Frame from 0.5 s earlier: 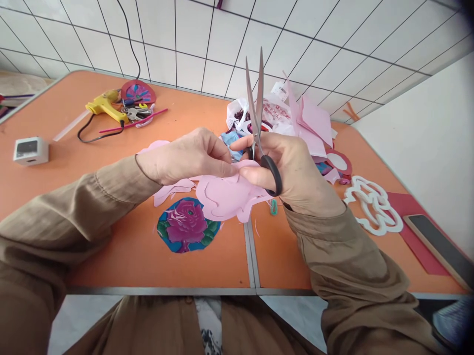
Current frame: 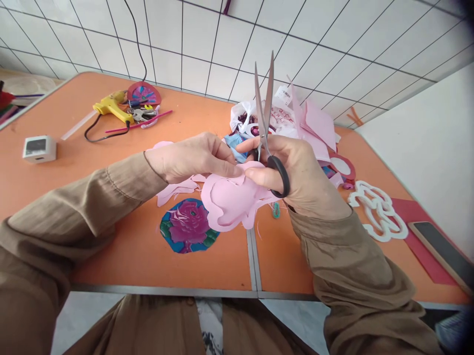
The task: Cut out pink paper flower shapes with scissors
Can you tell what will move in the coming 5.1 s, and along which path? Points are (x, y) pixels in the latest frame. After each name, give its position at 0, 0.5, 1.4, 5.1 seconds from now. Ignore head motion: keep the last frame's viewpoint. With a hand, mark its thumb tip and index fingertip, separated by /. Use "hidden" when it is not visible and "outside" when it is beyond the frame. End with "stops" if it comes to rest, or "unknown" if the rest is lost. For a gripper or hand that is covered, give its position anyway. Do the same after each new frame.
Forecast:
black-handled scissors: (264, 140) (285, 127) (298, 120) (272, 191)
partly cut pink paper flower: (233, 197) (242, 187) (241, 184) (214, 179)
left hand: (245, 173)/(229, 183) (245, 162)/(229, 172) (238, 156)/(219, 167) (223, 151)/(205, 160)
right hand: (246, 174)/(238, 155) (255, 162)/(254, 141) (261, 148)/(263, 128) (269, 227)/(273, 205)

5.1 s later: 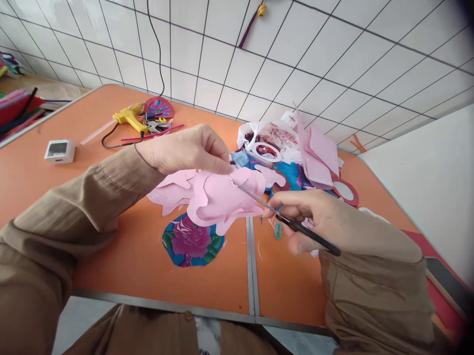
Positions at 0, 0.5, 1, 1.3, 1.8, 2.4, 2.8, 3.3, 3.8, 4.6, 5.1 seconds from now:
black-handled scissors: (276, 212) (265, 203) (277, 208) (278, 209) (275, 211) (279, 197) (282, 197) (279, 194) (281, 194) (278, 193) (277, 193)
partly cut pink paper flower: (222, 196) (214, 193) (222, 207) (219, 205) (214, 210) (229, 185) (228, 182) (229, 182) stops
left hand: (233, 170)/(215, 178) (228, 165)/(214, 171) (231, 179)/(222, 181) (231, 181)/(222, 181) (231, 185)/(225, 186) (230, 158)/(223, 165) (228, 153)/(224, 160) stops
right hand: (272, 249)/(276, 226) (269, 232)/(265, 211) (287, 238)/(272, 219) (295, 243)/(273, 219) (293, 244)/(274, 223) (290, 224)/(272, 208) (296, 225)/(277, 209) (290, 222)/(274, 209) (289, 219)/(272, 205) (282, 219)/(271, 204) (280, 217)/(270, 203)

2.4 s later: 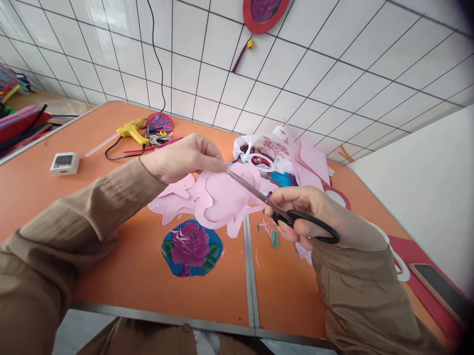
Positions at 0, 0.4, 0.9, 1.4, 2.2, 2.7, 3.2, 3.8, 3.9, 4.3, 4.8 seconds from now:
right hand: (281, 230)/(266, 216) (287, 231)/(271, 217) (281, 227)/(268, 216) (280, 226)/(266, 213) (275, 225)/(266, 212) (273, 223)/(264, 211) (269, 225)/(262, 213) (269, 224)/(260, 213) stops

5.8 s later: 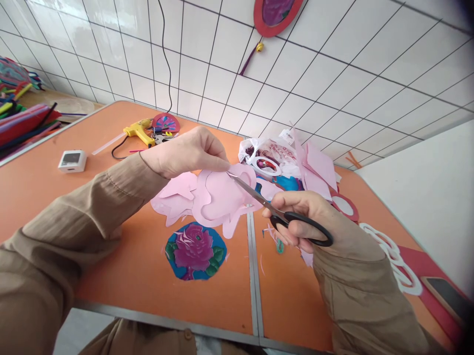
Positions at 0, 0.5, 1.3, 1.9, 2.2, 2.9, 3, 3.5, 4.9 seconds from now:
black-handled scissors: (270, 207) (271, 206) (270, 210) (266, 215) (267, 214) (267, 214) (267, 214) (266, 216) (290, 177)
partly cut pink paper flower: (222, 196) (227, 194) (219, 197) (214, 201) (211, 203) (215, 208) (214, 206) (214, 207) (234, 216)
left hand: (227, 169)/(224, 176) (229, 166)/(225, 175) (229, 173)/(219, 179) (227, 178)/(214, 183) (227, 181)/(211, 185) (227, 184)/(213, 187) (228, 184)/(213, 187) (225, 183)/(215, 187) (239, 191)/(232, 197)
right hand: (276, 230)/(264, 217) (279, 230)/(265, 217) (276, 237)/(268, 221) (275, 254)/(264, 227) (288, 248)/(268, 228) (276, 245)/(271, 229) (275, 246)/(270, 229) (273, 250)/(266, 228) (270, 201)/(272, 183)

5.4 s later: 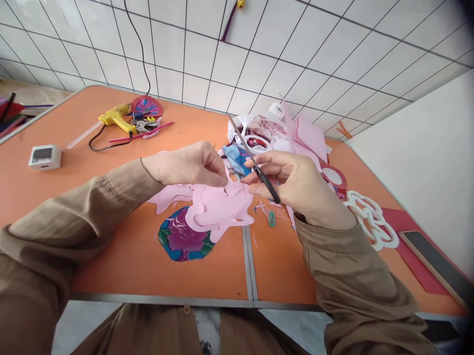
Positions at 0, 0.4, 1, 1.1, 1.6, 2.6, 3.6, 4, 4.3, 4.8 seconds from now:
black-handled scissors: (255, 166) (241, 175) (242, 170) (246, 167) (264, 154) (280, 149) (278, 153) (278, 149) (278, 145) (274, 147)
partly cut pink paper flower: (219, 206) (220, 213) (216, 212) (217, 205) (225, 190) (228, 178) (234, 167) (229, 179) stops
left hand: (226, 186)/(213, 192) (228, 193)/(211, 200) (235, 190)/(220, 197) (237, 185)/(216, 191) (235, 166)/(221, 175) (231, 161)/(223, 175) (234, 156)/(235, 168) (247, 162)/(233, 175) (241, 169)/(233, 176) (238, 165)/(226, 176)
right hand: (241, 192)/(245, 168) (236, 198)/(229, 178) (236, 193)/(229, 174) (237, 192)/(232, 170) (244, 181)/(250, 161) (259, 169)/(265, 150) (264, 174)/(265, 156) (255, 172)/(260, 154) (251, 171)/(258, 152) (249, 174)/(257, 154)

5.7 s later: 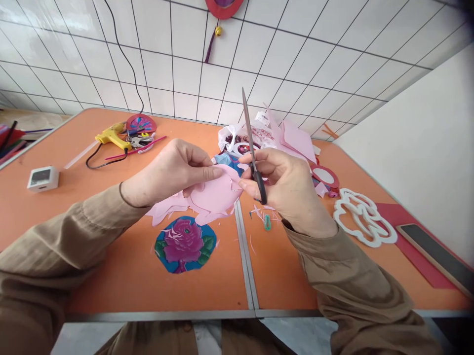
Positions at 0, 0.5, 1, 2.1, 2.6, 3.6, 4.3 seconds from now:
black-handled scissors: (253, 158) (246, 164) (245, 163) (261, 177) (250, 185) (245, 188) (245, 188)
partly cut pink paper flower: (215, 192) (208, 203) (208, 203) (199, 187) (190, 177) (188, 180) (190, 182)
left hand: (223, 172)/(209, 186) (218, 181)/(208, 187) (216, 183)/(204, 187) (198, 158)/(183, 160) (190, 146)/(170, 149) (191, 148)/(179, 152) (193, 153)/(185, 156)
right hand: (238, 184)/(238, 167) (236, 191)/(233, 170) (235, 191)/(233, 171) (290, 200)/(254, 198) (275, 205)/(243, 207) (268, 206)/(238, 211) (264, 207)/(235, 211)

